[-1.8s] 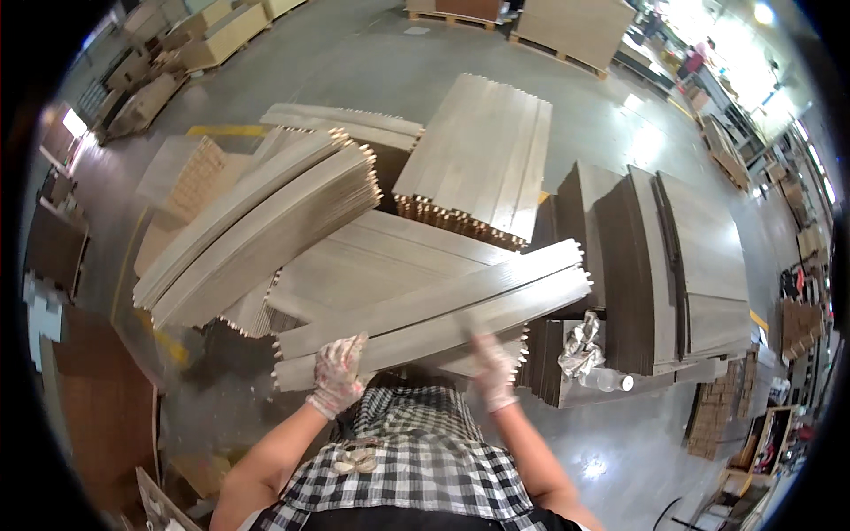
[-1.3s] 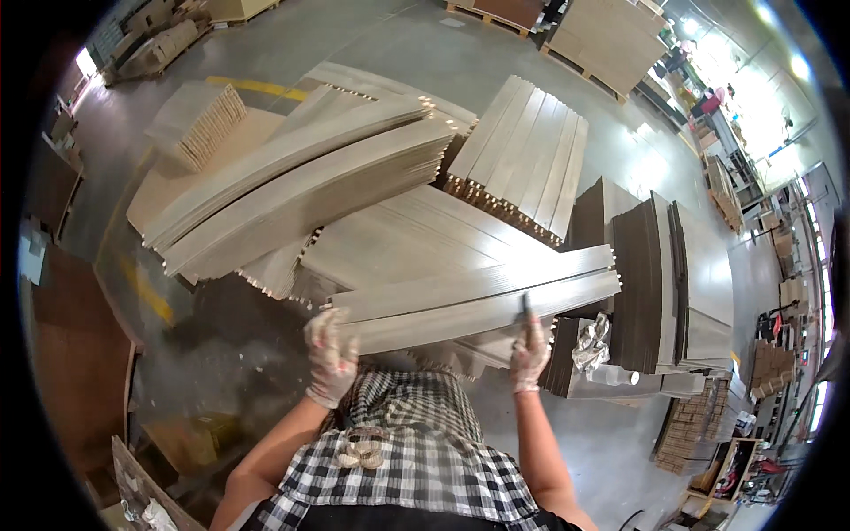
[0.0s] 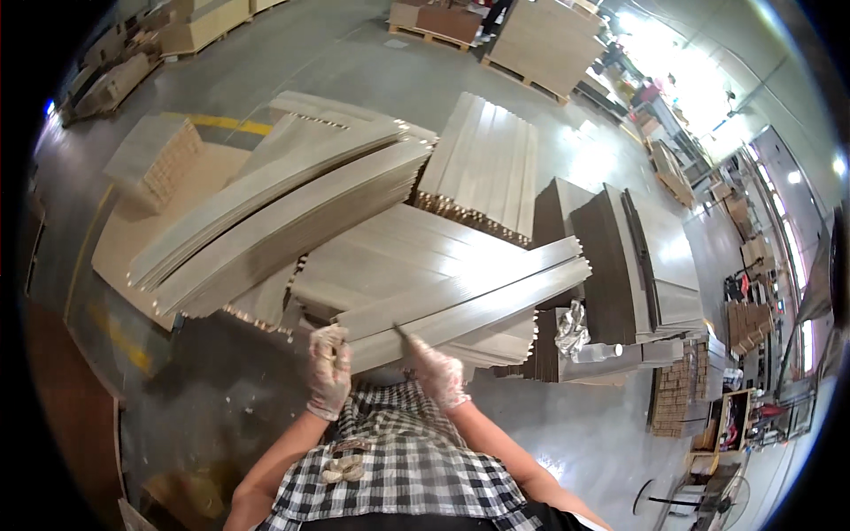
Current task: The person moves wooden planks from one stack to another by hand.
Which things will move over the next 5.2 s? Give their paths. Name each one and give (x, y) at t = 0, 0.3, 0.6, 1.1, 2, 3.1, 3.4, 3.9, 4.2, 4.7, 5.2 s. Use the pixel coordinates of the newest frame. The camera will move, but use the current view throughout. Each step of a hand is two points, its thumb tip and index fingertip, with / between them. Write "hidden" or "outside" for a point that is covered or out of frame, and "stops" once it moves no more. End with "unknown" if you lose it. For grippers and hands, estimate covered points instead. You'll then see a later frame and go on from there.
small metal scraper blade: (401, 335) (556, 277) (603, 266) (588, 299) (552, 346) (574, 291) (585, 298) (511, 294) (597, 267) (602, 260) (526, 286)
grey wooden plank with dowel ends: (471, 316) (480, 315) (478, 314) (356, 231) (276, 211) (270, 194) stops
grey wooden plank with dowel ends: hidden hidden hidden (474, 315) (474, 315) (491, 303) (502, 302) (485, 298) (487, 300) (483, 307) (468, 314)
left hand: (344, 349)/(344, 336) (446, 342)/(451, 317) (471, 337)/(474, 303) (340, 274)/(332, 226) (286, 239)/(284, 234) (445, 310)/(446, 265) (460, 309)/(450, 262) (446, 342)/(451, 296) (446, 341)/(457, 298) (449, 338)/(460, 294) (378, 353)/(358, 324)
right hand: (419, 359)/(415, 334) (555, 297)/(555, 281) (598, 270)/(599, 264) (588, 306)/(589, 300) (556, 354)/(555, 347) (578, 302)/(571, 299) (588, 310)/(582, 306) (526, 319)/(530, 297) (592, 279)/(595, 267) (597, 274)/(602, 259) (515, 319)/(517, 294)

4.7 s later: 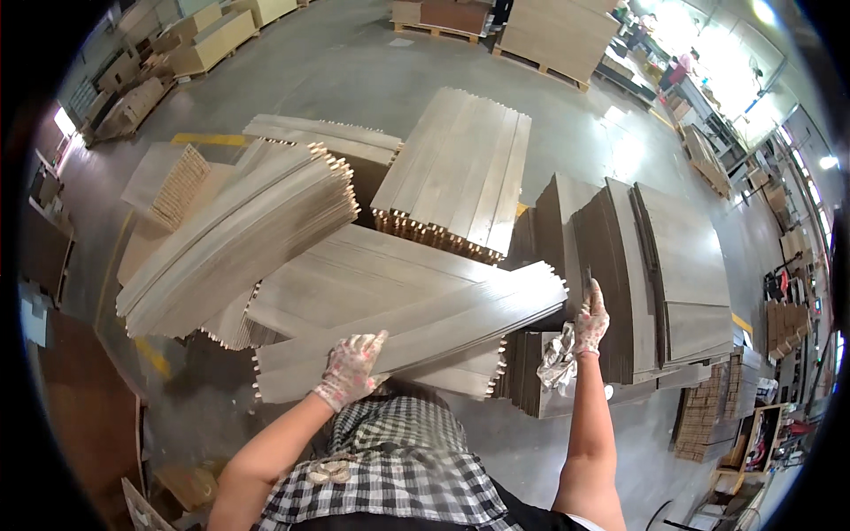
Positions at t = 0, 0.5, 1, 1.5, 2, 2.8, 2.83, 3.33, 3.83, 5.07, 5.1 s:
small metal scraper blade: (590, 280) (476, 318) (345, 369) (271, 409) (485, 314) (585, 290) (577, 293) (575, 301) (547, 294) (365, 350) (348, 355)
grey wooden plank with dowel ends: (418, 342) (398, 350) (398, 350) (398, 350) (408, 343) (431, 340) (432, 340) (428, 342) (422, 343) (391, 354) (391, 354)
left hand: (377, 374)/(384, 330) (287, 387)/(267, 360) (254, 391)/(245, 372) (225, 383)/(216, 366) (344, 383)/(340, 351) (364, 384)/(375, 354) (365, 383)/(375, 352) (363, 384)/(373, 350) (368, 381)/(364, 339) (241, 396)/(222, 375) (241, 396)/(222, 375)
right hand: (583, 298)/(589, 279) (463, 355)/(464, 327) (338, 395)/(343, 368) (287, 420)/(272, 405) (493, 340)/(493, 312) (578, 297)/(583, 284) (569, 304)/(572, 290) (569, 318)/(572, 299) (545, 316)/(554, 295) (344, 390)/(349, 360) (333, 396)/(330, 367)

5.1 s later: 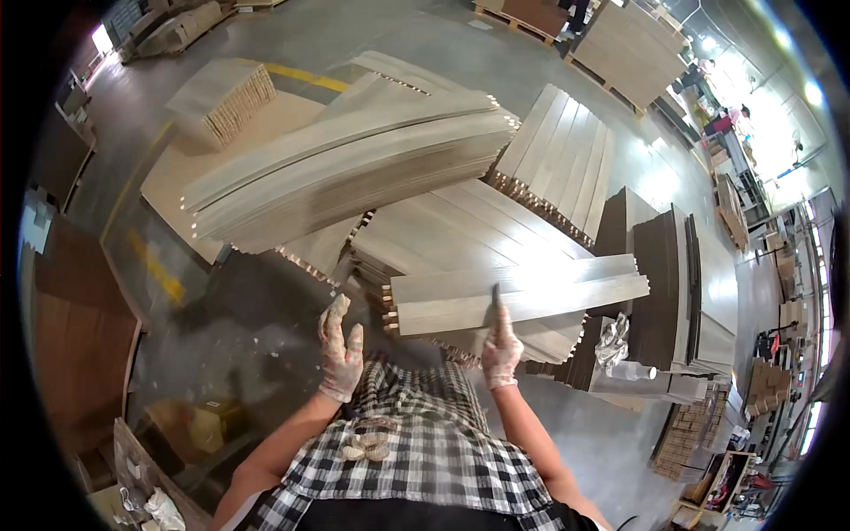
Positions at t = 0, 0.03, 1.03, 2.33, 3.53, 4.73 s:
small metal scraper blade: (497, 297) (480, 299) (518, 294) (611, 319) (561, 296) (475, 309)
grey wooden plank with dowel ends: (525, 304) (525, 304) (533, 303) (412, 193) (342, 143) (342, 143)
grey wooden plank with dowel ends: hidden hidden hidden (512, 308) (529, 302) (517, 305)
left hand: (357, 328)/(344, 300) (356, 328)/(343, 300) (408, 320)/(408, 295) (396, 231)/(386, 181) (465, 335)/(480, 299) (365, 323)/(359, 297)
right hand: (463, 334)/(475, 305) (451, 340)/(457, 309) (526, 321)/(528, 295) (617, 328)/(616, 320) (561, 320)/(569, 297) (464, 338)/(472, 313)

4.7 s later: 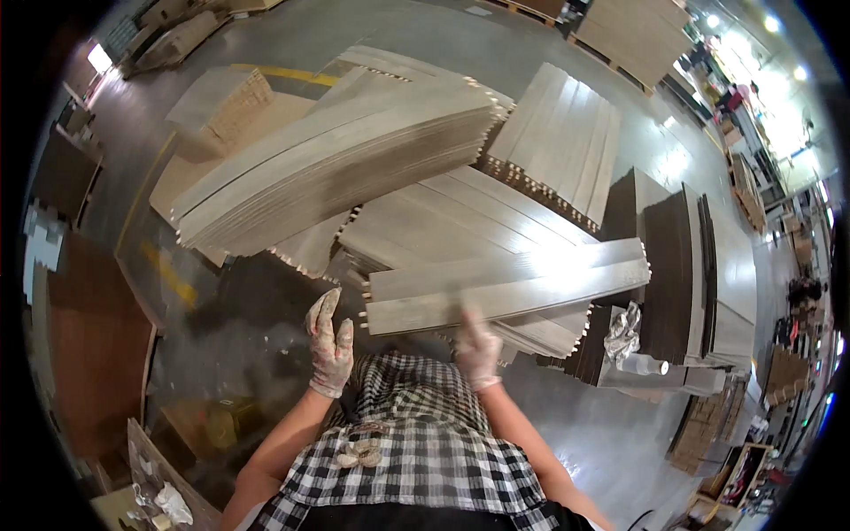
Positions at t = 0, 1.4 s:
small metal scraper blade: (466, 303) (654, 263)
grey wooden plank with dowel ends: (511, 297) (544, 290)
left hand: (346, 320)/(338, 294) (451, 324)/(476, 308)
right hand: (456, 333)/(463, 307) (654, 270)/(653, 264)

